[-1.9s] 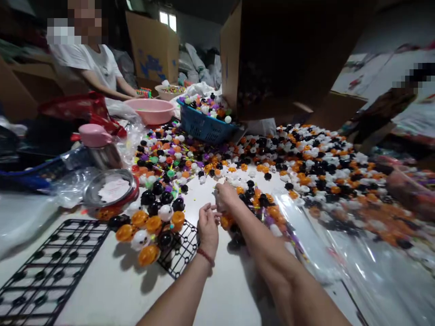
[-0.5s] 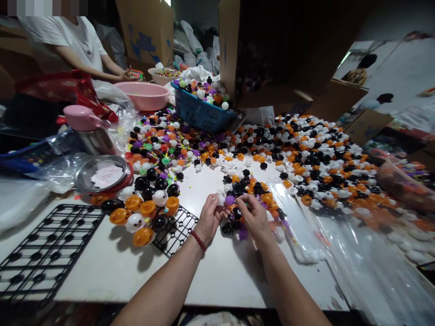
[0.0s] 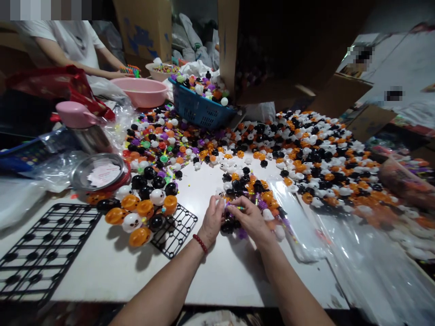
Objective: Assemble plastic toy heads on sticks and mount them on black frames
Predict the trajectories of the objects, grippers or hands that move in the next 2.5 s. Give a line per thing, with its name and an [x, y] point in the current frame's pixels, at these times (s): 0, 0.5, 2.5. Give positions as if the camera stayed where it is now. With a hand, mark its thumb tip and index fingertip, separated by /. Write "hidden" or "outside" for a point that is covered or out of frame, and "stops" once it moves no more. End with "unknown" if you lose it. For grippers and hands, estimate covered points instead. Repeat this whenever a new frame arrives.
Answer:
stick with purple figure: [230, 208] [226, 202] [185, 185]
right hand: [229, 206]/[230, 208] [228, 203]/[227, 204] [196, 180]/[196, 178]

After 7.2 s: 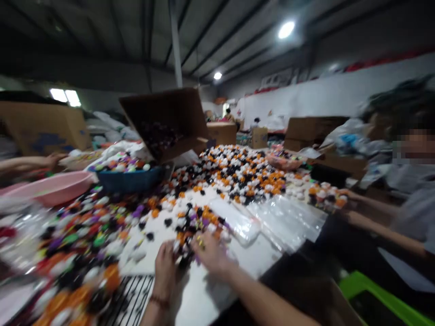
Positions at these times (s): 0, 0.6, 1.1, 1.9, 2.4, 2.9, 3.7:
white toy head: [176, 247] [189, 275] [190, 280] [165, 256] [153, 245] hidden hidden
white toy head: hidden hidden hidden hidden hidden [184, 258] [192, 268]
yellow-green stick with purple figure: [200, 243] [216, 258] [214, 260] [215, 233] [215, 246] [197, 254] [200, 264]
left hand: [175, 241]/[175, 250] [184, 266]/[187, 276] [188, 268]/[189, 284] [173, 257]/[177, 264] [160, 248]/[155, 244] [180, 248]/[184, 258] [187, 255]/[194, 265]
right hand: [192, 243]/[195, 245] [204, 257]/[203, 255] [202, 265]/[206, 267] [205, 236]/[209, 231] [208, 238]/[209, 249] [197, 255]/[197, 251] [196, 258]/[199, 260]

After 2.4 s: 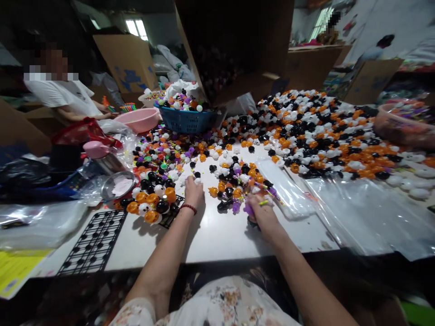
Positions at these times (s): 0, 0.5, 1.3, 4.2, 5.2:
white toy head: hidden [222, 203] [227, 213] [225, 199] hidden
yellow-green stick with purple figure: [256, 206] [235, 205] [237, 214] hidden hidden
stick with black figure: hidden hidden hidden [236, 203] [235, 216]
left hand: [202, 185]/[199, 180] [220, 194]/[222, 203] [225, 201]/[230, 211] [223, 192]/[223, 197] unknown
right hand: [250, 196]/[247, 204] [235, 207]/[235, 202] [234, 209]/[236, 210] [240, 208]/[236, 201] [235, 216]/[236, 222]

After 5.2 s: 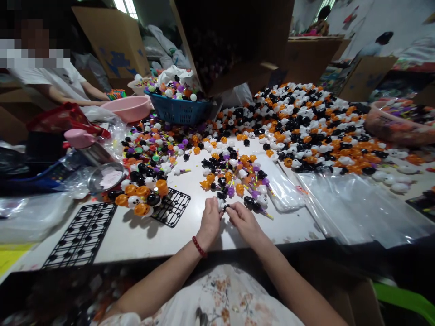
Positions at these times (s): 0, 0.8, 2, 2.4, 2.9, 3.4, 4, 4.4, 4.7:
black grid frame with mounted toys: [162, 204] [162, 204] [162, 204] [162, 204] [162, 204] [162, 204] [162, 204] [164, 222] [166, 221]
round black toy head: hidden hidden [204, 177] [215, 196] [215, 211] [202, 223] [194, 207] stops
stick with white figure: hidden hidden [223, 194] [223, 201] [221, 215] [208, 224] [198, 217] stops
right hand: [227, 208]/[227, 214] [234, 196]/[232, 186] [226, 198]/[226, 188] [225, 204]/[225, 200] [222, 217]/[220, 218] [212, 229]/[208, 226] [195, 223]/[197, 224] [193, 222]/[196, 222] [194, 224]/[197, 225]

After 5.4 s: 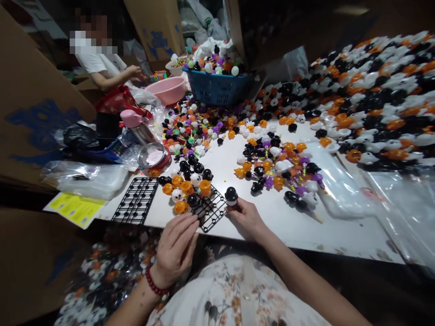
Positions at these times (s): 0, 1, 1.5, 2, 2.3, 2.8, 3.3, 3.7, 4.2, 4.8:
round black toy head: [231, 194] [208, 172] [206, 170] hidden hidden hidden hidden hidden hidden hidden
stick with white figure: [232, 203] [213, 180] hidden hidden hidden hidden hidden hidden hidden hidden
left hand: [193, 235]/[203, 225] [205, 189]/[213, 184] [207, 188]/[213, 185] [209, 187]/[212, 180] [210, 184]/[213, 180] [213, 187]/[217, 181] [208, 183]/[205, 187] [206, 186]/[203, 190] [209, 186]/[200, 188] [215, 180]/[211, 182]
right hand: [227, 209]/[229, 211] [212, 181]/[209, 180] [212, 181]/[207, 179] [215, 185]/[210, 179] [218, 187]/[216, 183] [212, 187]/[204, 180] [209, 189]/[206, 187] [209, 192]/[208, 188] [209, 187]/[206, 185] [265, 187]/[256, 178]

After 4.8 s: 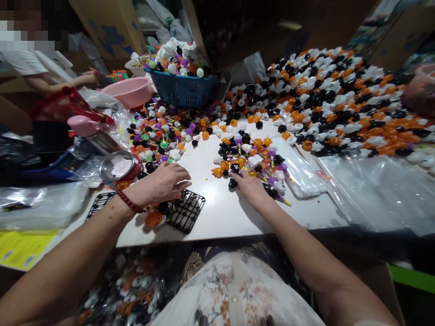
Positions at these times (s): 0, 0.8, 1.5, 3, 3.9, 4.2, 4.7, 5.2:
black grid frame with mounted toys: [179, 208] [176, 209] [175, 210] [174, 213] [176, 203] [188, 196] stops
black-headed stick toy: [233, 183] [197, 179] [190, 182] [184, 191] hidden hidden hidden hidden
black stick toy with yellow tip: [272, 193] [272, 193] [272, 193] [272, 193] [265, 185] [232, 193] [219, 193] [199, 198]
left hand: [192, 184]/[189, 187] [172, 191]/[180, 182] [171, 191]/[179, 181] [179, 190]/[187, 182] [194, 236]/[195, 219] [207, 223]/[208, 207] [197, 222]/[197, 210] [192, 218]/[196, 211]
right hand: [242, 183]/[233, 176] [191, 191]/[196, 185] [191, 192]/[193, 190] [186, 195]/[183, 194] [268, 194]/[266, 197] [231, 200]/[231, 204] [206, 207]/[211, 203] [196, 209]/[194, 209]

